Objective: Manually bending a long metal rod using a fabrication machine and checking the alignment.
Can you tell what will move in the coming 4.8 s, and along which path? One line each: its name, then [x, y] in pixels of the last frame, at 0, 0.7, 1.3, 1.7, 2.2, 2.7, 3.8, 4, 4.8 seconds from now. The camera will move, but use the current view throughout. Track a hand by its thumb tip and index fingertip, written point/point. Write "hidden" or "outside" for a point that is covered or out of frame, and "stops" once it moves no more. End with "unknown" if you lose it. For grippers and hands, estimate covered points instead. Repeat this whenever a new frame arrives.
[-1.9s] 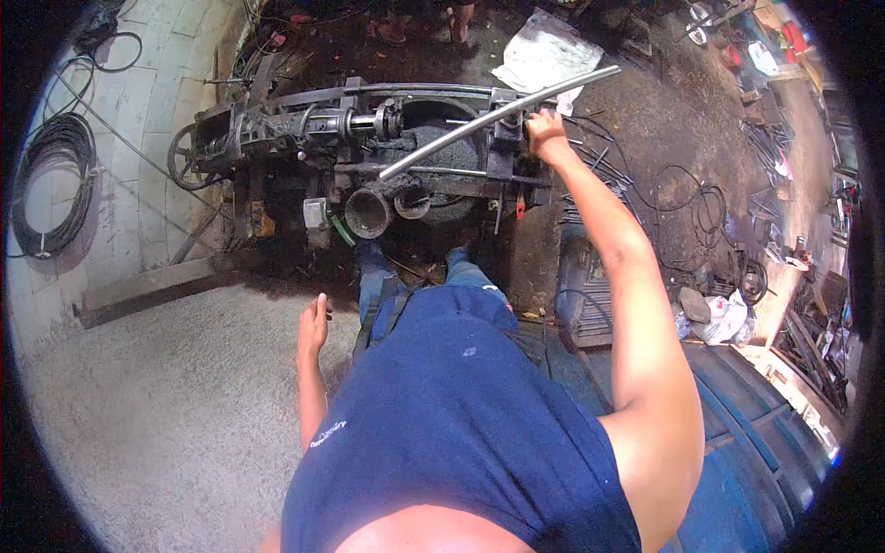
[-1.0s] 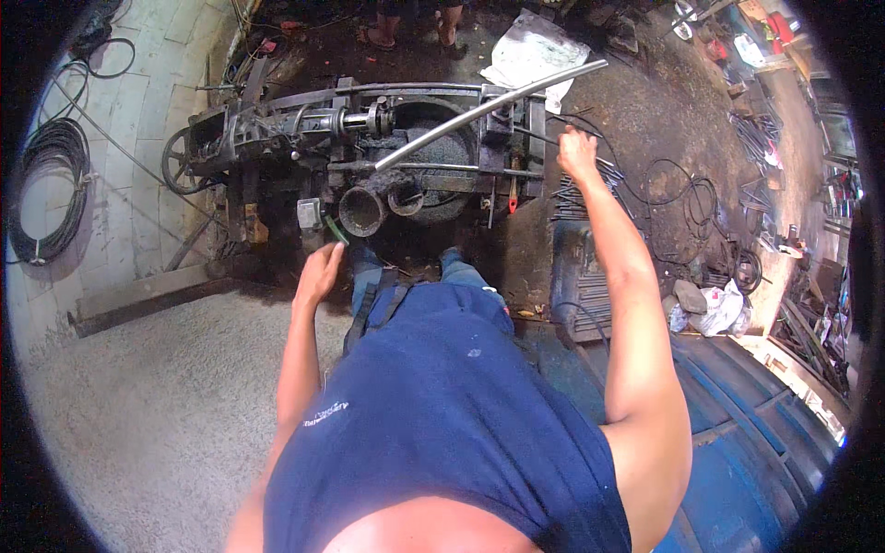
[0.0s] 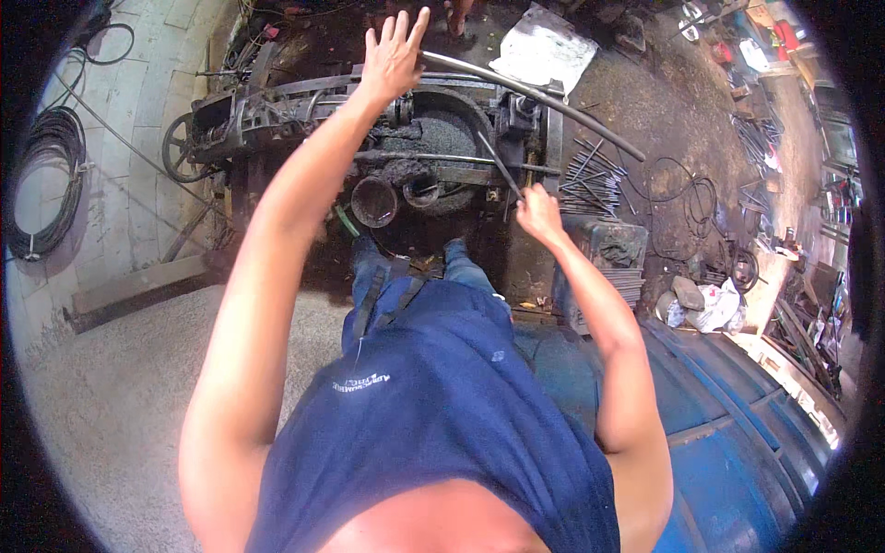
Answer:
short steel rod with threaded ends: [512, 184] [481, 169] [485, 179] [483, 175] [527, 139] [520, 113] [505, 110] [501, 110] outside
left hand: [421, 57]/[421, 13] [383, 182]/[370, 148] [391, 188]/[379, 153] [391, 177]/[378, 146] [483, 97]/[531, 103] [519, 111]/[533, 101] unknown
right hand: [522, 203]/[527, 197] [482, 182]/[487, 177] [486, 184]/[489, 182] [491, 193]/[490, 182] [524, 182]/[513, 167] [509, 159]/[504, 140] [497, 162]/[485, 139] [496, 163]/[484, 139] [662, 16]/outside

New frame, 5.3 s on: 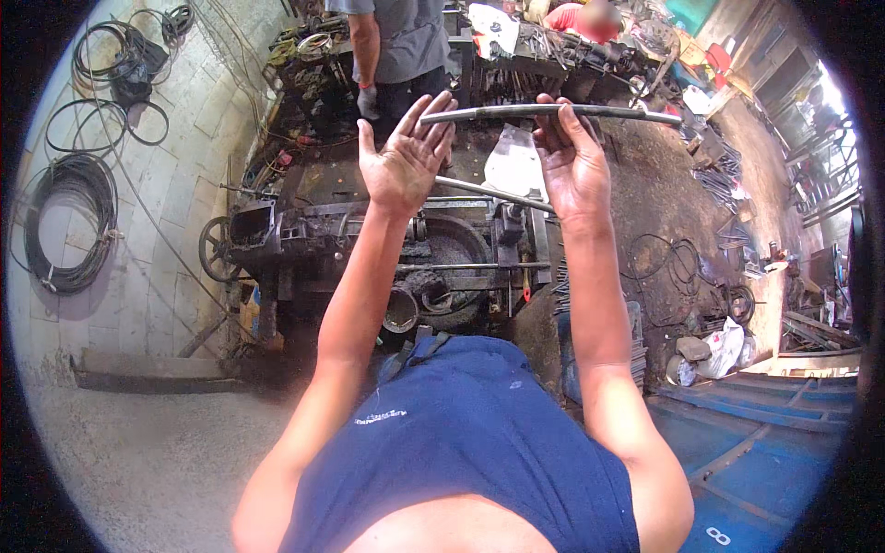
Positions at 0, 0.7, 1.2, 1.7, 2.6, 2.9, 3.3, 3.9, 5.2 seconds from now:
short steel rod with threaded ends: [553, 109] [606, 206] [567, 327] hidden hidden hidden hidden hidden hidden
left hand: [356, 120]/[432, 97] [435, 176]/[458, 178] [480, 267]/[486, 275] [491, 266]/[493, 274] [505, 310]/[506, 310] [537, 329]/[535, 327] [582, 340]/[577, 338] [594, 337]/[588, 336] [574, 335]/[568, 334]
right hand: [567, 110]/[563, 103] [621, 206]/[616, 205] [564, 320]/[564, 325] [642, 277]/[639, 281] [588, 397]/[590, 396] [585, 404]/[583, 402] [596, 396]/[594, 394] [592, 371]/[591, 370] [578, 355]/[578, 363]

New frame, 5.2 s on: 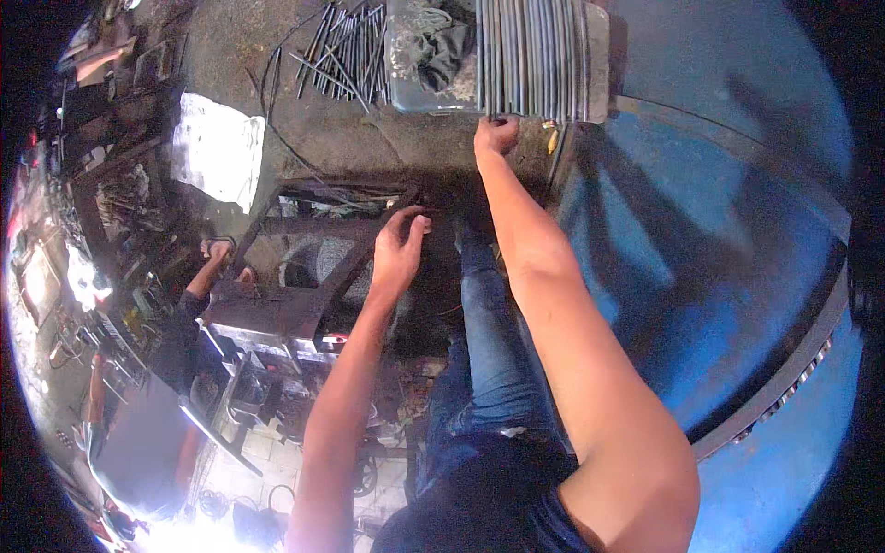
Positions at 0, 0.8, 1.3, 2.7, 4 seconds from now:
short dark steel rod: hidden [493, 61] [514, 45] outside outside
left hand: [419, 218]/[418, 211] [414, 226]/[413, 219] [411, 254]/[410, 243] outside outside
right hand: [478, 117]/[493, 117] [472, 109]/[484, 101] [503, 58]/[497, 63] outside outside

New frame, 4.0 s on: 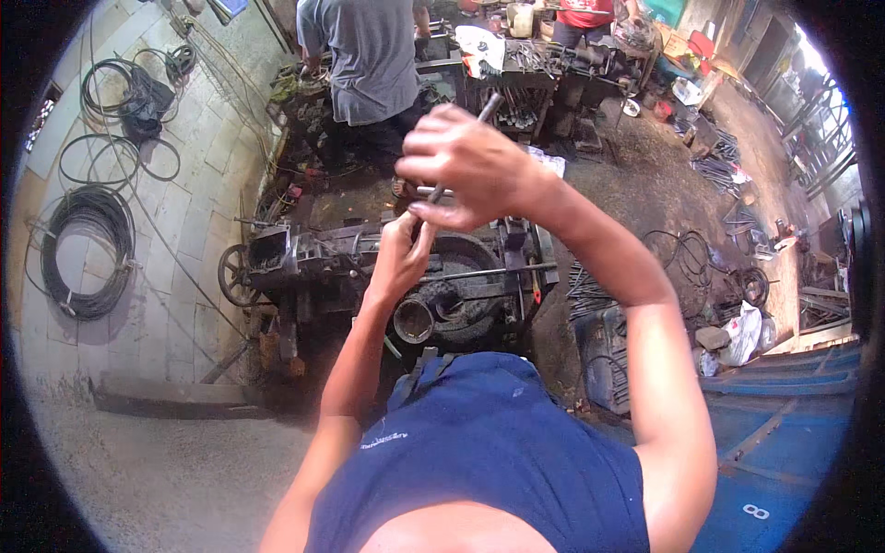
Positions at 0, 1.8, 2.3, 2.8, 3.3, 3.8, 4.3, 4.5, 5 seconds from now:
long steel lever bar: hidden [536, 207] [516, 217] stops
short dark steel rod: [454, 163] [575, 286] [563, 254] [513, 234] stops
left hand: [433, 219]/[435, 215] [481, 210]/[479, 182] [453, 211]/[451, 199] [452, 219]/[448, 203] [441, 221]/[436, 207] [442, 220]/[438, 206] [479, 254]/[476, 243] [492, 255]/[491, 255] [494, 246]/[493, 248]
right hand: [429, 202]/[425, 166] [567, 288]/[569, 293] [557, 255]/[561, 257] [526, 239]/[520, 232] [522, 240]/[517, 226] [523, 237]/[517, 228] [522, 241]/[520, 233] stops

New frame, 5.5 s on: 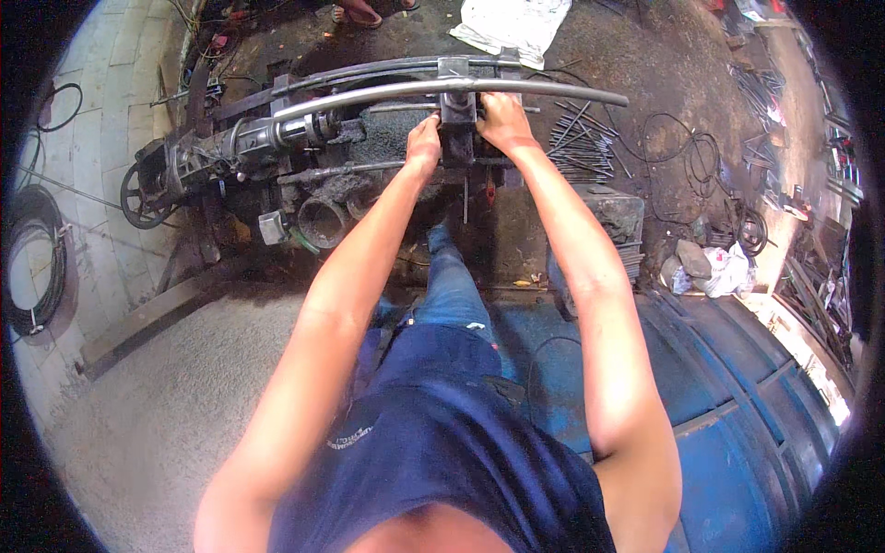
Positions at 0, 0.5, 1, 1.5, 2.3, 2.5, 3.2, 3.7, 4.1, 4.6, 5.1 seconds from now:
long steel lever bar: [458, 84] [458, 84] [454, 89] [464, 81] [467, 76] [473, 77] [485, 87] [482, 95] [466, 90] stops
left hand: [431, 116]/[438, 118] [386, 176]/[388, 165] [289, 249]/[291, 238] [267, 238]/[272, 225] [382, 100]/[353, 120] [371, 72]/[348, 91] [391, 31]/[372, 42] [379, 44]/[374, 35] [272, 218]/[265, 203] [283, 294]/[275, 286] [285, 304]/[278, 294]
right hand: [483, 115]/[480, 103] [495, 166]/[502, 153] [408, 178]/[395, 162] outside [628, 68]/[610, 71] [627, 95]/[612, 106] [632, 173]/[611, 175] [621, 170]/[599, 162] [513, 171]/[517, 178] [479, 182]/[494, 182] [390, 199]/[391, 188]

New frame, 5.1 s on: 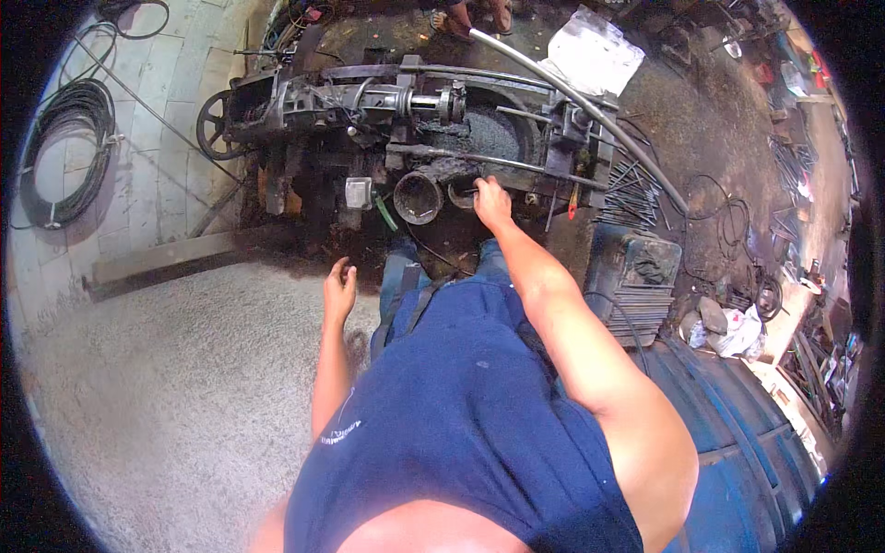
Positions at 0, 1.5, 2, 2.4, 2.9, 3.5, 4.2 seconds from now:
left hand: [353, 267]/[346, 258] [503, 111]/[505, 111] stops
right hand: [477, 194]/[479, 185] [521, 124]/[527, 104] [516, 146]/[529, 111] [517, 144]/[527, 115] [517, 172]/[523, 146] [523, 160]/[527, 131] [512, 167]/[520, 160]

